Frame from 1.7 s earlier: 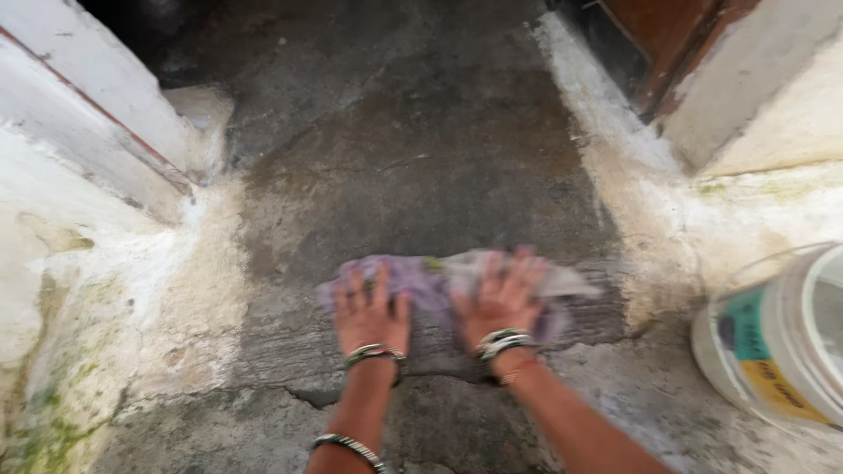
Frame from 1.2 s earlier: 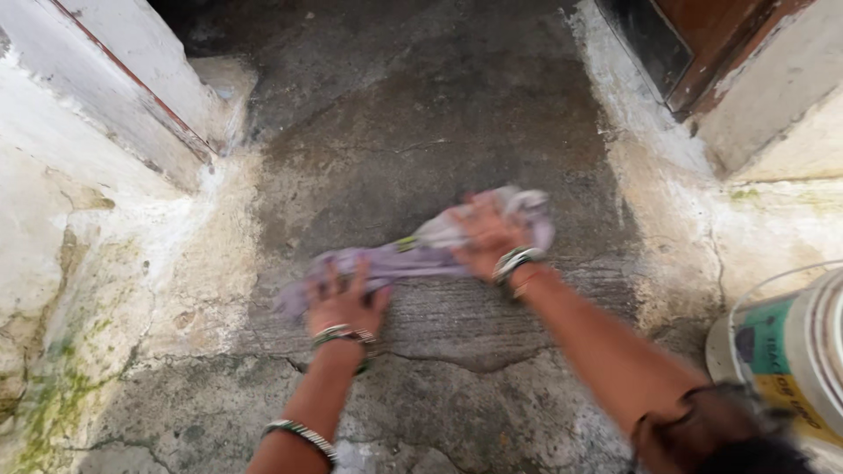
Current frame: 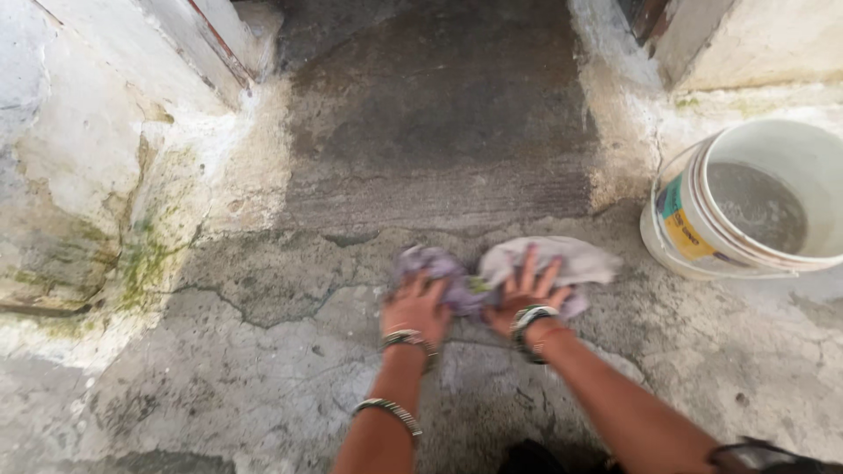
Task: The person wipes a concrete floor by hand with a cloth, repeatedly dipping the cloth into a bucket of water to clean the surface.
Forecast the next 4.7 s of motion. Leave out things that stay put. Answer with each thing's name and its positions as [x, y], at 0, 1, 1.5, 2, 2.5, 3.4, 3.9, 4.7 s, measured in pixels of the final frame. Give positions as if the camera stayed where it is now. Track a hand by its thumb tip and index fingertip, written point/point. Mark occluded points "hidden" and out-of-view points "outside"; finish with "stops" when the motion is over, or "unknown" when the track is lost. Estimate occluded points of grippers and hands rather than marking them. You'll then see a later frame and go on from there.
purple and grey cloth: [490, 278] [551, 289] [535, 117] [517, 121] [484, 129] [361, 72] [525, 67] [572, 98]
left hand: [449, 307]/[444, 278] [511, 297]/[512, 281] [445, 87]/[450, 84] [428, 103]/[425, 74] [465, 144]/[459, 119] [346, 80]/[329, 67] [484, 114]/[494, 96] [525, 123]/[545, 92]
right hand: [483, 310]/[510, 266] [577, 285]/[609, 262] [618, 89]/[595, 69] [587, 100]/[579, 66] [489, 128]/[506, 120] [379, 85]/[379, 69] [556, 88]/[574, 60] [589, 134]/[619, 104]

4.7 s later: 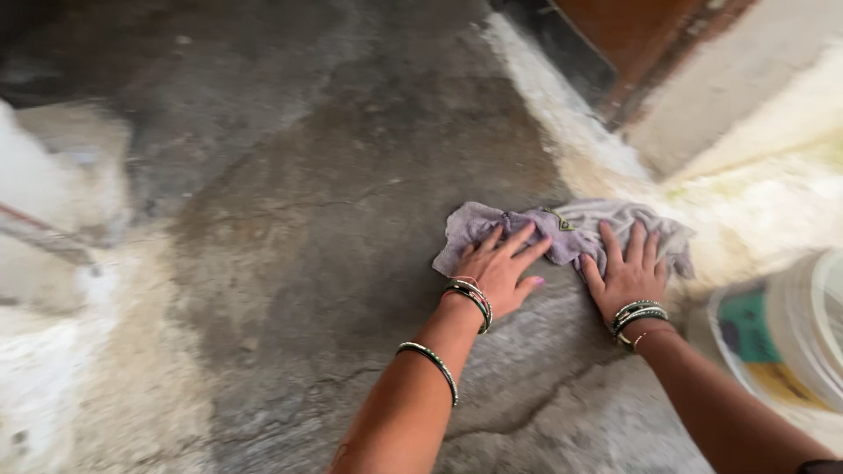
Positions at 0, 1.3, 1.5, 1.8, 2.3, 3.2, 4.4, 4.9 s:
purple and grey cloth: [566, 232] [600, 338] [483, 292] [358, 315] [562, 314] [322, 245] [219, 192] [289, 136]
left hand: [534, 279]/[547, 237] [519, 347]/[528, 342] [392, 338]/[401, 326] [285, 367]/[295, 352] [496, 366]/[516, 357] [246, 303]/[263, 272] [182, 229]/[185, 211] [278, 188]/[276, 187]
right hand: [585, 261]/[606, 225] [582, 331]/[624, 314] [463, 306]/[491, 267] [352, 380]/[347, 332] [573, 347]/[587, 308] [318, 273]/[339, 227] [206, 235]/[214, 201] [308, 159]/[303, 129]

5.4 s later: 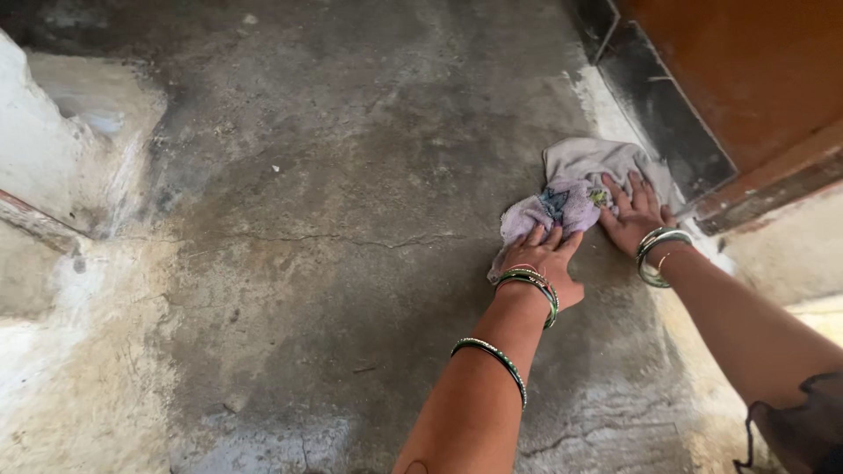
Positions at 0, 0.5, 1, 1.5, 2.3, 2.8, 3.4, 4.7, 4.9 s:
purple and grey cloth: [584, 198] [611, 281] [346, 337] [429, 367] [709, 366] [758, 437] outside outside outside
left hand: [574, 286]/[577, 227] [555, 388]/[577, 335] [243, 410]/[258, 360] [366, 470]/[379, 425] [690, 436]/[664, 418] outside outside outside outside
right hand: [602, 211]/[611, 177] [580, 321]/[605, 288] [307, 404]/[334, 347] [453, 420]/[453, 373] [696, 396]/[724, 364] outside/[787, 459] outside outside outside

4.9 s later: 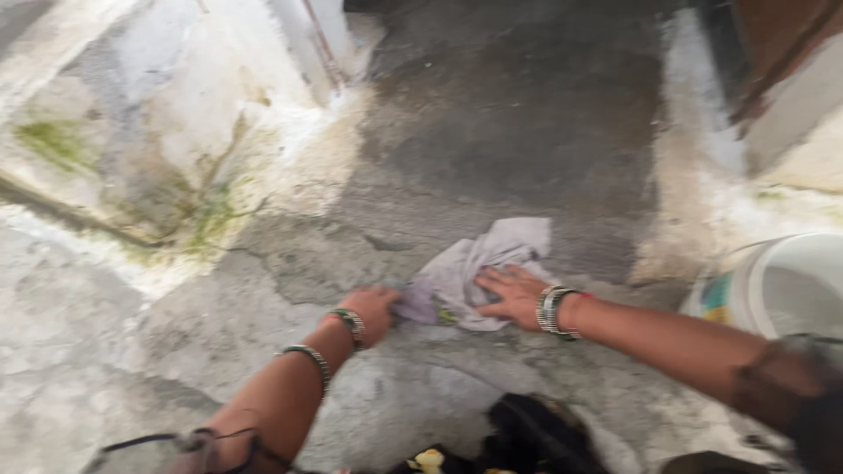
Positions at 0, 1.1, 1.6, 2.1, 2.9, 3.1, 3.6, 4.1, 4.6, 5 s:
purple and grey cloth: [472, 271] [162, 324] [316, 324] [310, 354] [488, 451] [423, 376] [534, 380] [468, 400] [305, 302] [396, 335]
left hand: [384, 322]/[390, 312] [110, 349]/[115, 332] [279, 348]/[299, 335] [298, 342]/[296, 337] [431, 441]/[438, 423] [378, 355]/[389, 342] [465, 386]/[482, 374] [404, 387]/[422, 373] [259, 315]/[274, 300] [343, 383]/[363, 366]
right hand: [509, 318]/[481, 312] [150, 366]/[157, 334] [329, 345]/[340, 312] [255, 397]/[289, 374] [482, 467]/[534, 472] [380, 398]/[420, 382] [556, 401]/[596, 372] [428, 415]/[475, 408] [320, 332]/[336, 293] [412, 384]/[434, 346]

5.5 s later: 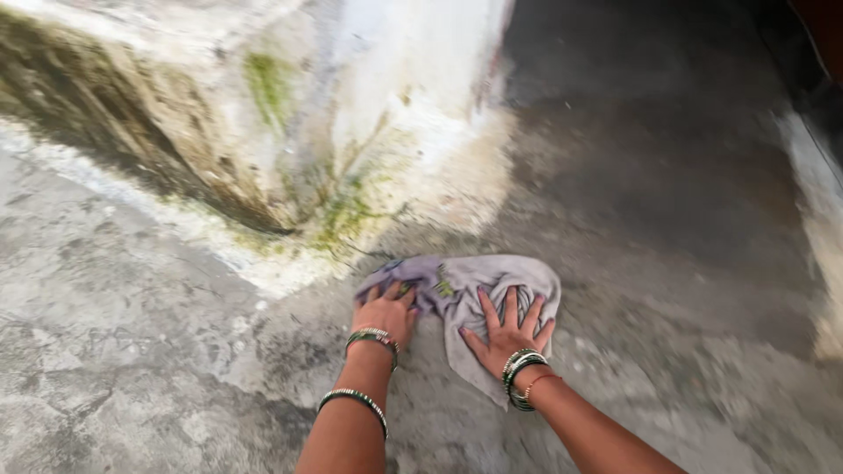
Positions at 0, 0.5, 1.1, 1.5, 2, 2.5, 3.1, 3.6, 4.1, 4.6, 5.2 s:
purple and grey cloth: [461, 298] [418, 290] [630, 292] [693, 308] [589, 248] [779, 314] [765, 360] [634, 324] [745, 384] [614, 328] [728, 414]
left hand: [415, 314]/[413, 290] [393, 298]/[365, 280] [624, 322]/[612, 293] [668, 329]/[661, 306] [595, 263]/[572, 258] [745, 372]/[732, 335] [685, 366]/[682, 358] [593, 319]/[593, 307] [718, 385]/[696, 367] [548, 325]/[544, 315] [697, 433]/[694, 420]
right hand: [463, 334]/[482, 293] [452, 307]/[450, 272] [674, 324]/[689, 296] [703, 324]/[717, 312] [598, 265]/[602, 235] [798, 334]/[812, 315] [764, 403]/[791, 376] [637, 363]/[653, 327] [827, 456]/[807, 408] [627, 365]/[623, 331] outside/[788, 445]

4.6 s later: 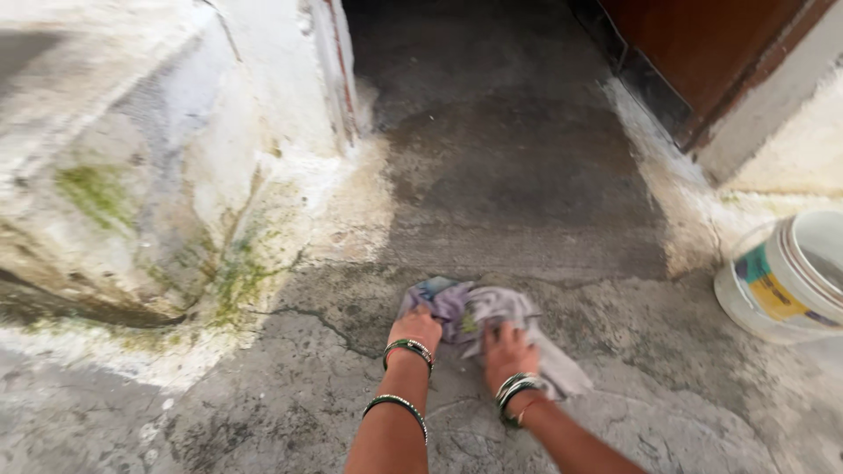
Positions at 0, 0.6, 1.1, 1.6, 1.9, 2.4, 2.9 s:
purple and grey cloth: [481, 321] [584, 366] [608, 341] [518, 255] [463, 245] [531, 230] [478, 246]
left hand: [425, 337]/[422, 328] [561, 392]/[561, 381] [581, 377]/[581, 347] [492, 286]/[486, 261] [487, 281]/[476, 257] [518, 272]/[512, 256] [445, 265]/[430, 244]
right hand: [497, 352]/[489, 322] [643, 416]/[630, 376] [622, 366]/[635, 337] [538, 261]/[539, 231] [458, 234]/[439, 228] [573, 228]/[578, 209] [489, 263]/[514, 239]

